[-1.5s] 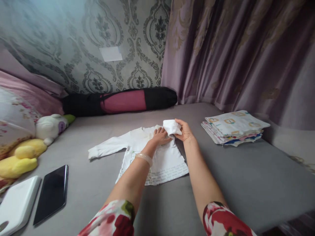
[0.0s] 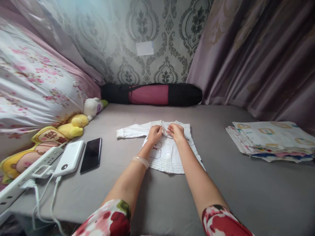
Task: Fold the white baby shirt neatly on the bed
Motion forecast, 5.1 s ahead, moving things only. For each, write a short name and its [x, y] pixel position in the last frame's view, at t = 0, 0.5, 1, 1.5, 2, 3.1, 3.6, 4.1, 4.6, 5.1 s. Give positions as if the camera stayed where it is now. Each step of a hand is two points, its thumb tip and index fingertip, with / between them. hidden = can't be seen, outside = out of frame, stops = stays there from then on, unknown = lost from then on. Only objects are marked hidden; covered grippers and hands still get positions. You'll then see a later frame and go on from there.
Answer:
left hand: [162, 127]/[163, 133] [162, 128]/[162, 130] [160, 129]/[160, 123] [161, 129]/[163, 129] [162, 131]/[164, 127] [161, 130]/[163, 129] [155, 130]/[157, 124] [140, 124]/[141, 120] [122, 130]/[117, 130] [125, 132]/[122, 132]
right hand: [170, 125]/[171, 124] [171, 127]/[168, 124] [171, 130]/[175, 125] [180, 130]/[187, 126] [175, 128]/[181, 124] [168, 125]/[175, 122] [160, 129]/[161, 123] [159, 129]/[160, 122] [155, 129]/[159, 122] [153, 128]/[155, 122]

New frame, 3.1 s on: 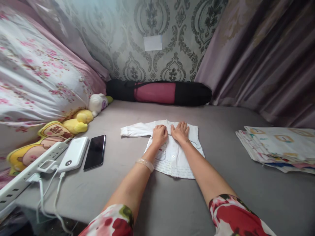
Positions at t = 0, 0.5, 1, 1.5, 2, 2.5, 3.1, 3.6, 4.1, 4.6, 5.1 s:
left hand: [166, 130]/[168, 129] [160, 130]/[163, 124] [145, 123]/[146, 119] [126, 128]/[121, 128] [129, 130]/[126, 130] unknown
right hand: [173, 125]/[181, 122] [165, 129]/[167, 123] [164, 129]/[165, 122] [159, 128]/[164, 122] [158, 128]/[160, 122] [149, 129]/[154, 123] [167, 124]/[164, 121] [181, 122]/[174, 124] [178, 129]/[178, 125] [183, 131]/[187, 124] [172, 131]/[171, 126]

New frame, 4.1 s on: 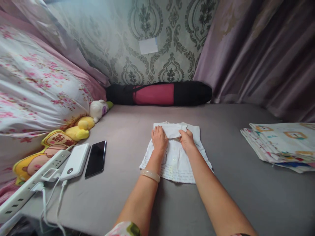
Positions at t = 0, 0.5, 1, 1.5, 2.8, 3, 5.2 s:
left hand: [163, 133]/[164, 126] [168, 132]/[163, 127] [170, 130]/[168, 126] [169, 131]/[167, 125] [164, 138]/[162, 130] [166, 142]/[163, 131] [150, 157]/[154, 144]
right hand: [179, 131]/[179, 127] [183, 132]/[188, 125] [173, 133]/[171, 128] [173, 134]/[173, 128] [183, 140]/[182, 132] [181, 145]/[181, 135] [207, 158]/[205, 153]

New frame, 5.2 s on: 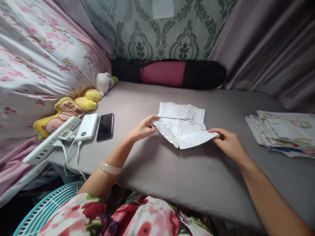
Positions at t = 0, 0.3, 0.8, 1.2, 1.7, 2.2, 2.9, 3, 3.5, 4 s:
white baby shirt: [181, 125] [182, 120] [183, 114] [183, 111] [183, 111] [183, 111] [183, 111] [183, 111] stops
left hand: [156, 130]/[161, 119] [158, 120]/[161, 117] [163, 115]/[166, 108] [166, 114]/[172, 107] [167, 112]/[167, 101] [167, 110]/[167, 107] [174, 115]/[172, 112] [177, 112]/[174, 110] [179, 110]/[179, 106] [178, 109]/[174, 104]
right hand: [209, 136]/[208, 132] [208, 125]/[207, 123] [201, 129]/[201, 118] [196, 126]/[197, 114] [194, 120]/[198, 110] [196, 118]/[199, 114] [192, 120]/[193, 117] [191, 115]/[191, 114] [181, 112]/[180, 106] [185, 111]/[187, 106]

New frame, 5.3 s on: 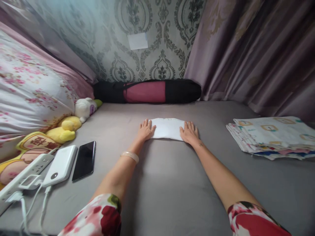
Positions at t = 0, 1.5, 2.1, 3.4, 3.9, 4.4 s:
left hand: [155, 126]/[151, 121] [157, 126]/[156, 125] [151, 124]/[153, 125] [160, 126]/[157, 122] [160, 126]/[157, 122] [161, 124]/[157, 124]
right hand: [181, 128]/[186, 122] [162, 126]/[163, 121] [159, 125]/[160, 121] [167, 128]/[168, 123] [175, 125]/[178, 120] [178, 125]/[179, 124]

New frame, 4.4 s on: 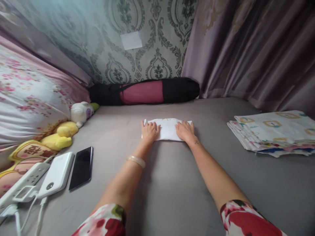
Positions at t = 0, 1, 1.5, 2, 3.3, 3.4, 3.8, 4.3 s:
white baby shirt: [167, 129] [169, 130] [167, 128] [169, 115] [169, 136] stops
left hand: [160, 126]/[156, 126] [151, 123]/[152, 121] [149, 121]/[152, 119] [147, 112]/[151, 110] [166, 132]/[165, 125] [166, 133]/[164, 126] [166, 133]/[158, 126] [158, 133]/[155, 127]
right hand: [177, 125]/[178, 124] [181, 125]/[180, 122] [183, 123]/[180, 121] [188, 113]/[185, 111] [168, 133]/[167, 125] [168, 134]/[167, 126] [171, 132]/[175, 125] [183, 134]/[186, 126]

